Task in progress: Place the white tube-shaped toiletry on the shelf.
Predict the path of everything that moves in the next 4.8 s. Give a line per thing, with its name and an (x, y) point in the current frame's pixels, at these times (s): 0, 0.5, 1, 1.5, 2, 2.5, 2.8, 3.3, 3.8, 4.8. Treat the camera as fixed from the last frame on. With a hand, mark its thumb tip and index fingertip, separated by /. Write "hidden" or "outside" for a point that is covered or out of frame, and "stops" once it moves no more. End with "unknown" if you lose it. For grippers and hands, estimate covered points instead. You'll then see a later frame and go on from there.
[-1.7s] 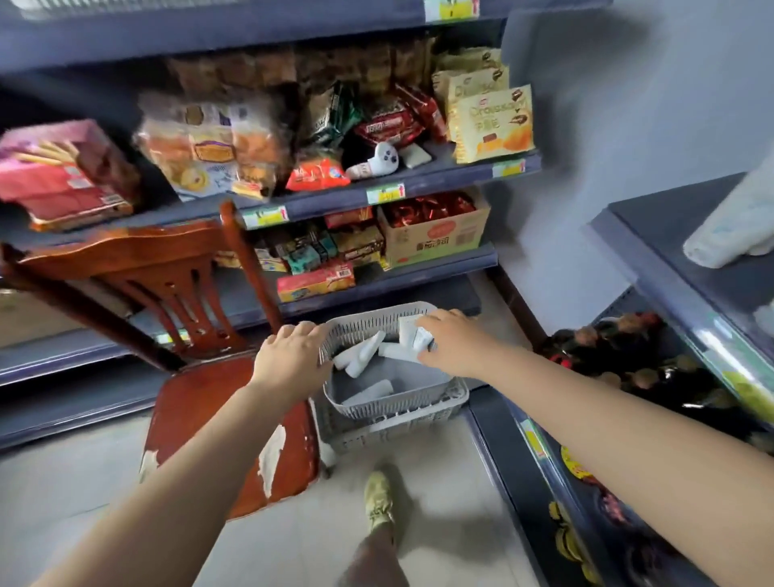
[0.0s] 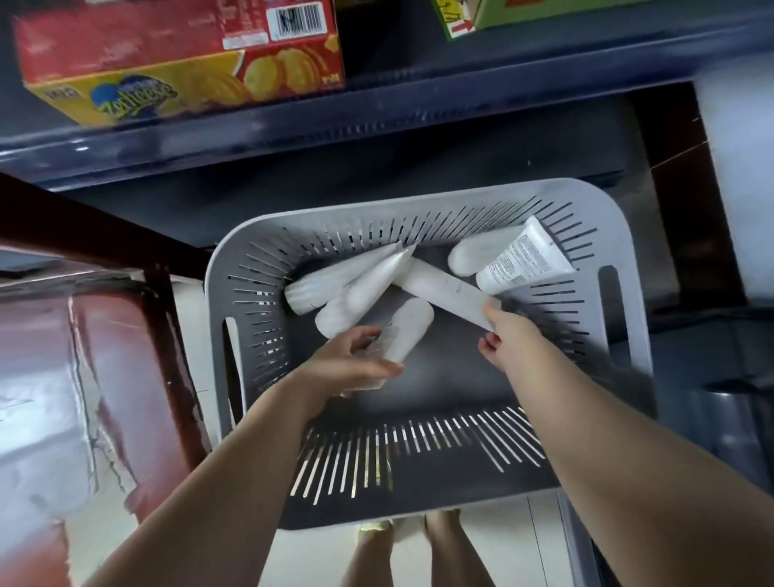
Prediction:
large white FLORAL tube: (398, 339) (454, 328) (396, 337) hidden hidden hidden hidden hidden hidden hidden
large white FLORAL tube: (445, 292) (470, 293) (505, 306) hidden hidden hidden hidden hidden hidden hidden
left hand: (407, 369)/(391, 328) (452, 337)/(445, 315) (399, 279)/(392, 299) unknown
right hand: (484, 301)/(488, 311) (503, 312)/(512, 309) (550, 296)/(554, 286) unknown

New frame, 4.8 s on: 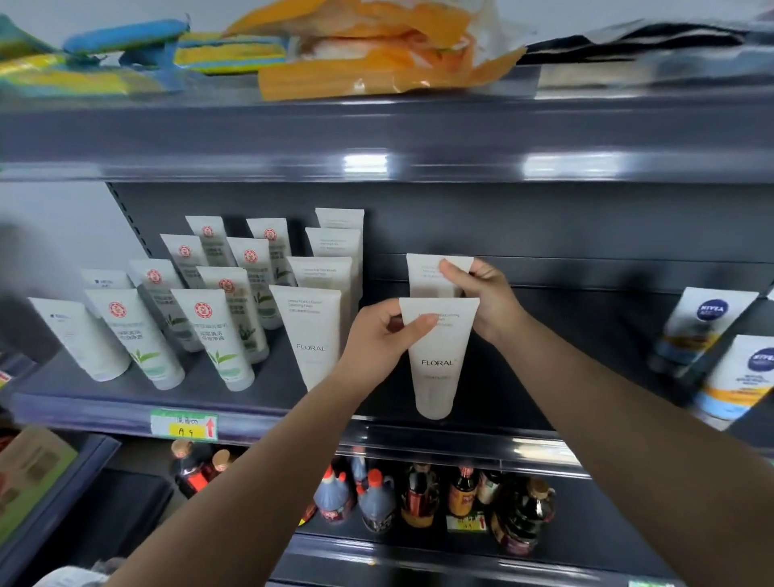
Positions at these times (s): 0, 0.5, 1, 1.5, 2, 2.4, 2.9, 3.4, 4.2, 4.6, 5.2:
large white FLORAL tube: (437, 356) (427, 356) (397, 370) (397, 370) hidden hidden hidden hidden hidden hidden hidden
left hand: (432, 316)/(440, 309) (431, 314)/(437, 305) (389, 267)/(386, 235) (127, 351)/(108, 315) outside outside outside outside outside outside outside
right hand: (439, 265)/(437, 264) (433, 268)/(428, 266) (450, 202)/(448, 217) (196, 353)/(181, 302) outside outside outside outside outside outside outside

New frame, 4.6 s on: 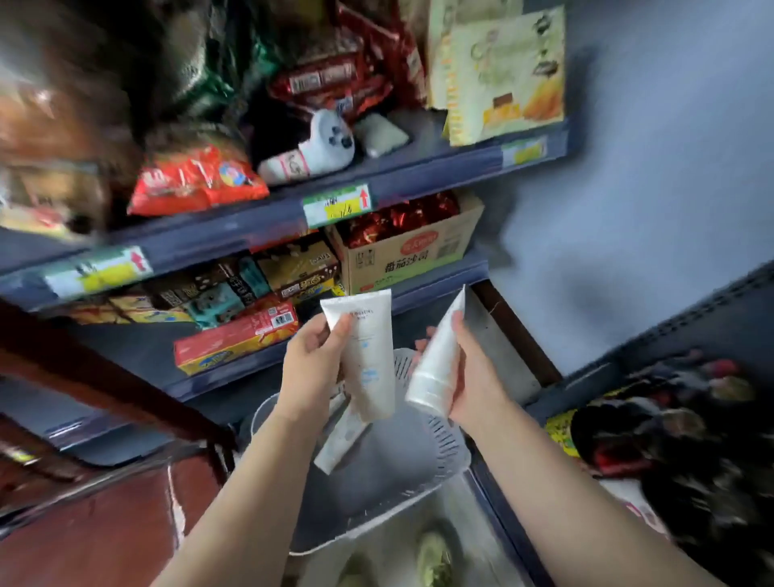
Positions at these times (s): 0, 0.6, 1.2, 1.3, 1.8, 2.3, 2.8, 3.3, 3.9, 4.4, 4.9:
small white tube with blue print: (365, 352) hidden hidden hidden outside outside outside outside outside stops
small white tube with blue print: (438, 357) hidden hidden hidden hidden hidden hidden hidden outside outside outside

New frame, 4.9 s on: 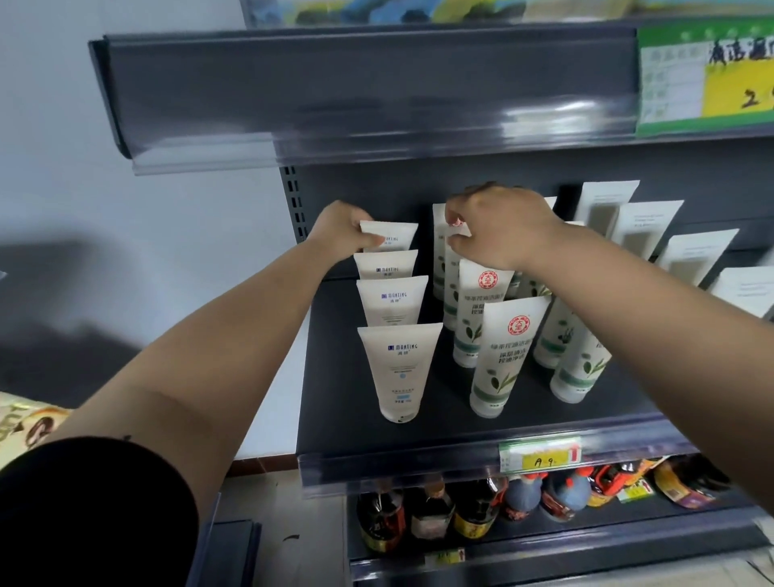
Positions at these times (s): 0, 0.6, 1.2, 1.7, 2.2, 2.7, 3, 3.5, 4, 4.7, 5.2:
small white tube with blue print: (389, 236) (383, 236) hidden hidden hidden hidden hidden hidden hidden hidden outside
left hand: (379, 240)/(375, 236) (375, 246)/(369, 241) (230, 276)/(208, 230) outside outside outside outside outside outside outside outside
right hand: (451, 228)/(450, 214) (440, 212)/(445, 199) (285, 294)/(273, 260) outside outside outside outside outside outside outside outside

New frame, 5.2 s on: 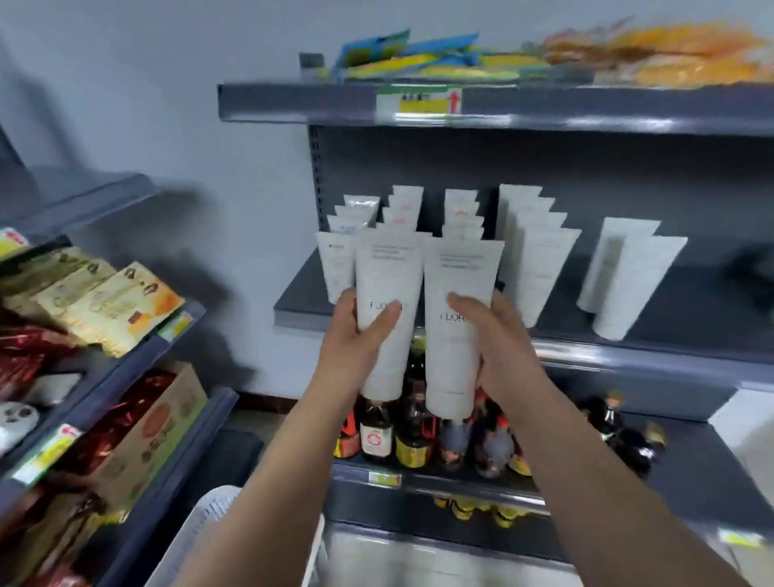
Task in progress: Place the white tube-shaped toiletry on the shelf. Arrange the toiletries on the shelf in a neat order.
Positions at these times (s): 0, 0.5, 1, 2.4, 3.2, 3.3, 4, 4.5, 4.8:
large white FLORAL tube: (387, 312) (696, 302) (760, 246) (594, 207) (589, 198) (587, 199) (594, 220) stops
large white FLORAL tube: (457, 324) outside outside (640, 226) (597, 218) (590, 220) (597, 235) stops
left hand: (397, 303)/(385, 294) (714, 292)/(701, 276) outside/(762, 211) (610, 201)/(582, 200) (570, 209)/(576, 202) (573, 208)/(573, 205) (637, 176)/(619, 160) outside outside
right hand: (445, 296)/(445, 279) outside outside (644, 217)/(642, 201) (609, 213)/(602, 210) (606, 215)/(596, 215) (687, 193)/(683, 182) outside outside

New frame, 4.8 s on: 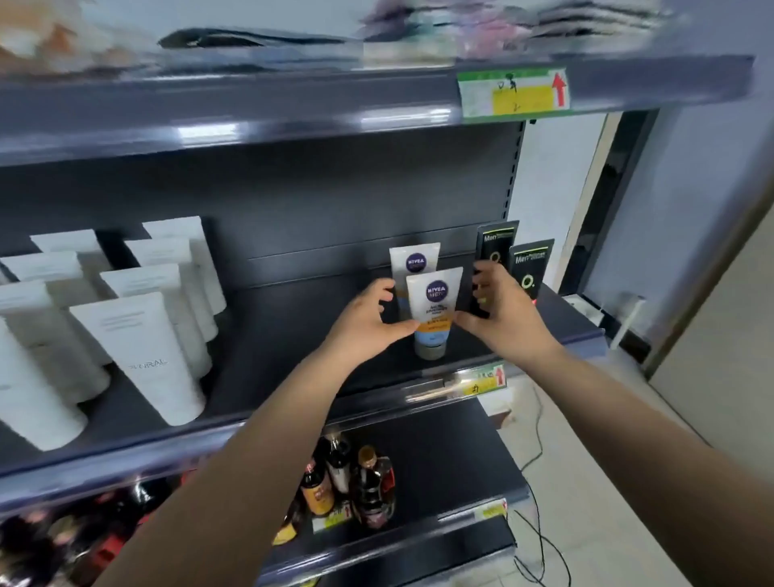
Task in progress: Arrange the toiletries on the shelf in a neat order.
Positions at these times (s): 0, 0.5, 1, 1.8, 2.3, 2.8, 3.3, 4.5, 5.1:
white, orange and blue Nivea tube: (412, 269) (417, 267) (414, 266) (425, 257) hidden hidden hidden hidden hidden
black and green men's face wash tube: (528, 274) (528, 274) (528, 274) (528, 274) (519, 290) (503, 291) (494, 297) stops
left hand: (418, 322)/(398, 284) (413, 326)/(412, 310) (404, 282)/(403, 266) (383, 244)/(367, 229) (493, 240)/(488, 215) (485, 240)/(484, 233) (484, 242)/(482, 239) stops
right hand: (447, 315)/(466, 269) (428, 333)/(435, 310) (426, 333)/(432, 303) (465, 300)/(470, 259) (533, 303)/(538, 268) (515, 315)/(509, 290) (506, 322)/(500, 294) (510, 318)/(503, 292) (510, 322)/(507, 293)

